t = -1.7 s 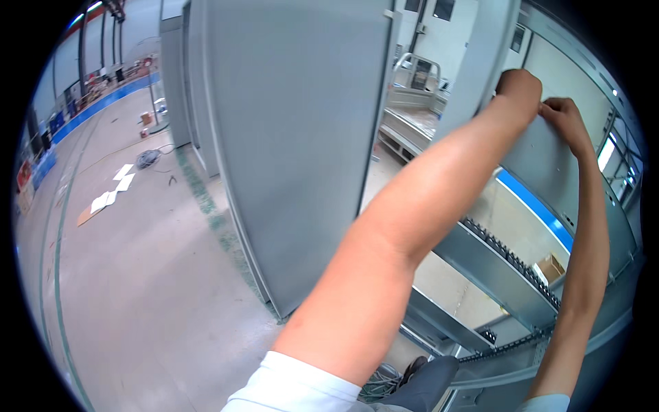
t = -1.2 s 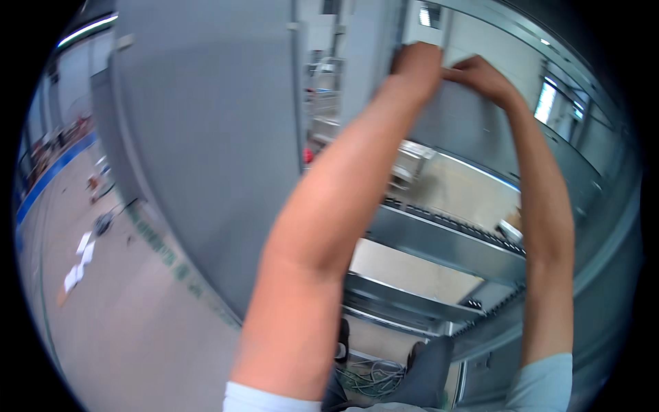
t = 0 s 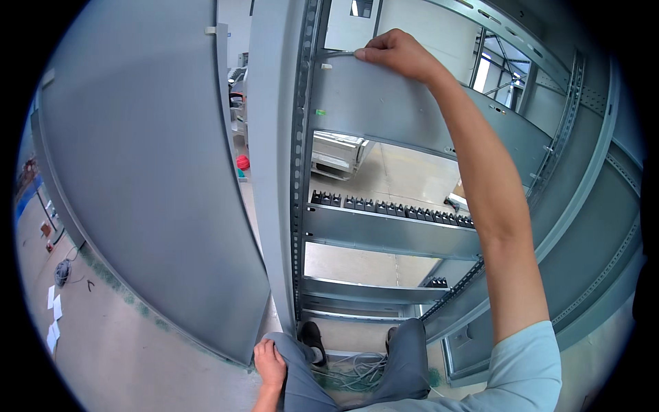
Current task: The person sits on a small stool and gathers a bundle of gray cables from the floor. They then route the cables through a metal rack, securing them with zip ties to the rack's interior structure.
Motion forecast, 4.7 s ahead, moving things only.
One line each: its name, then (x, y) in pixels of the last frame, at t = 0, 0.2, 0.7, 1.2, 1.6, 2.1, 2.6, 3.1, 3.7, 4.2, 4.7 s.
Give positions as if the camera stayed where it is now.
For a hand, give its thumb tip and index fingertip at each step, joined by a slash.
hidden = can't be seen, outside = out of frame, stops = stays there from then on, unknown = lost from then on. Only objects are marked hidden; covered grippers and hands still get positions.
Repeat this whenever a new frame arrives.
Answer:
gray cable-like edge strip: (348, 54) (348, 51) (340, 52) (339, 50) (337, 48) (333, 50) (334, 49) (327, 49) (326, 48) stops
right hand: (356, 56)/(365, 54) (357, 52)/(368, 52) (350, 55)/(359, 54) (347, 56)/(362, 50) (344, 55)/(361, 50) (339, 55)/(348, 50) (339, 54)/(351, 51) (332, 55)/(345, 50) (333, 51)/(346, 50) (323, 50)/(338, 52) (322, 47)/(342, 51)

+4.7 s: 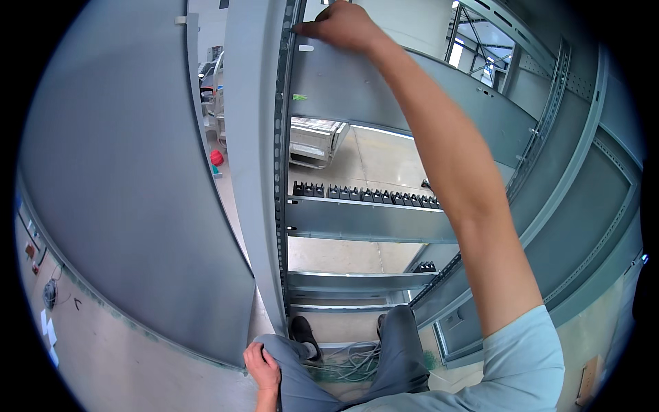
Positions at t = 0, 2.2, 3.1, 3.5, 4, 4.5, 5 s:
left hand: (265, 353)/(261, 346) (309, 331)/(307, 324) (307, 337)/(303, 330) (311, 342)/(306, 334) (322, 331)/(319, 324) (357, 319)/(352, 314) (360, 323)/(357, 316)

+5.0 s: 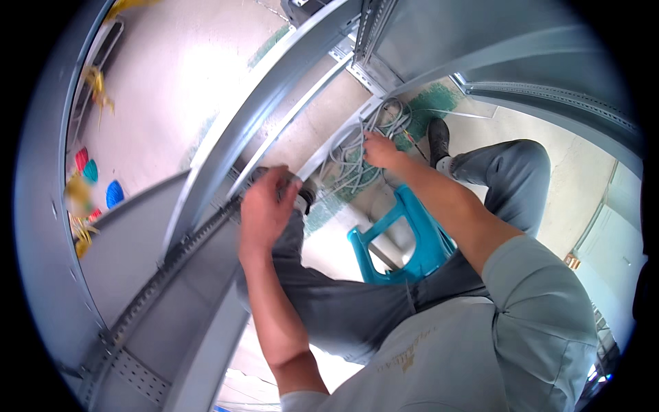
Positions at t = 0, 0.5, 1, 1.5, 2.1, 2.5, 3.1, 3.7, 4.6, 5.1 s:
gray cable-like edge strip: hidden (352, 133) (354, 159) (367, 298) (339, 411) (222, 381) hidden hidden hidden hidden
left hand: (299, 184)/(287, 169) (300, 189)/(287, 175) (306, 180)/(296, 176) (363, 306)/(366, 274) (330, 384)/(333, 367) (251, 377)/(227, 360) unknown
right hand: (367, 153)/(367, 148) (356, 152)/(352, 145) (370, 186)/(364, 181) (399, 295)/(389, 292) outside unknown

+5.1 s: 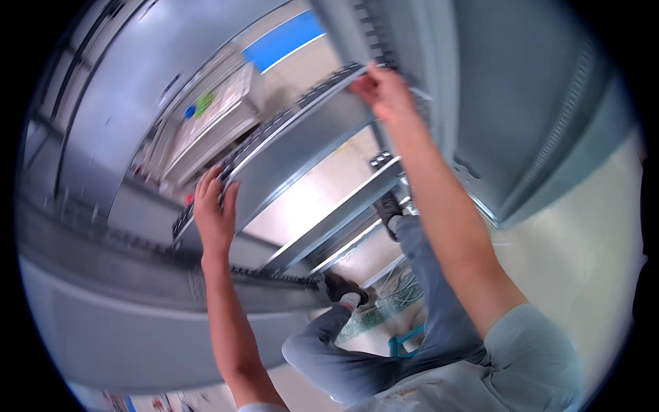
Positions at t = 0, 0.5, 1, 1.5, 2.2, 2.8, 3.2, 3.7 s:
gray cable-like edge strip: (283, 126) (256, 159) (251, 160) (261, 162) (267, 152) (269, 157) (265, 147) (267, 146)
left hand: (233, 182)/(224, 182) (197, 235)/(189, 226) (193, 235)/(185, 234) (190, 228)/(187, 231) (191, 226)/(195, 228) (179, 235)/(184, 234) (177, 235)/(181, 234) (175, 237)/(179, 235)
right hand: (372, 61)/(369, 67) (385, 57)/(385, 64) (387, 56)/(387, 65) (388, 56)/(386, 62) (392, 57)/(389, 62) (374, 66)/(372, 73) stops

